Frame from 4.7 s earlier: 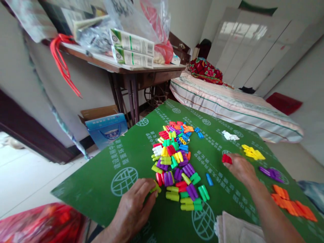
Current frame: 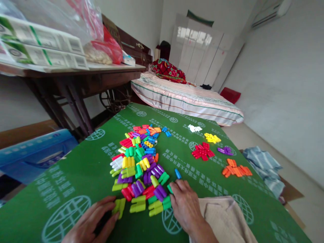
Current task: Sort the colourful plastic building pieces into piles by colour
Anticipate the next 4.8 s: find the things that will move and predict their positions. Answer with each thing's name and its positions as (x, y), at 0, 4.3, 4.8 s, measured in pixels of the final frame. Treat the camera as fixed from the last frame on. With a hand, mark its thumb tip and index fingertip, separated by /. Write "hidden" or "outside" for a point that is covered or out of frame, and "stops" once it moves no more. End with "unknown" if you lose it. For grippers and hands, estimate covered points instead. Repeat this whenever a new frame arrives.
green double-peg piece: (171, 188) (204, 176) (204, 176)
blue single-peg piece: (178, 174) (178, 174) (175, 164)
right hand: (174, 195)/(168, 188) (193, 153)/(195, 148) (176, 165)/(172, 164)

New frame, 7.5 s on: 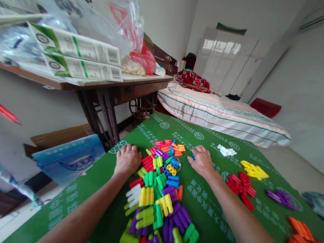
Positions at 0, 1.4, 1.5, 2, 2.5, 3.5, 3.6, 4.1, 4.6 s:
small white piece: hidden (175, 161) (177, 162) (207, 148) hidden hidden hidden hidden hidden
white triple-peg piece: (134, 196) (134, 196) (134, 196) (134, 196) (134, 196) (173, 155) (195, 144) (214, 147) (218, 147)
blue multi-peg piece: (193, 157) (202, 153) stops
right hand: (188, 157)/(190, 153) (178, 165)/(180, 165) (178, 166)/(179, 167) (208, 152)/(208, 155) (182, 162)/(182, 163) (172, 152)/(171, 151) (195, 142)/(194, 143) (216, 144)/(214, 146) (178, 167)/(174, 162)

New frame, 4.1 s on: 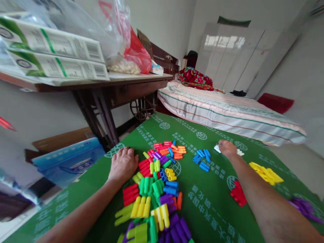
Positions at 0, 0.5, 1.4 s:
yellow plastic piece: (171, 175) (171, 175) (220, 159)
right hand: (219, 145)/(218, 147) (176, 172)/(173, 166) (221, 164)/(217, 157)

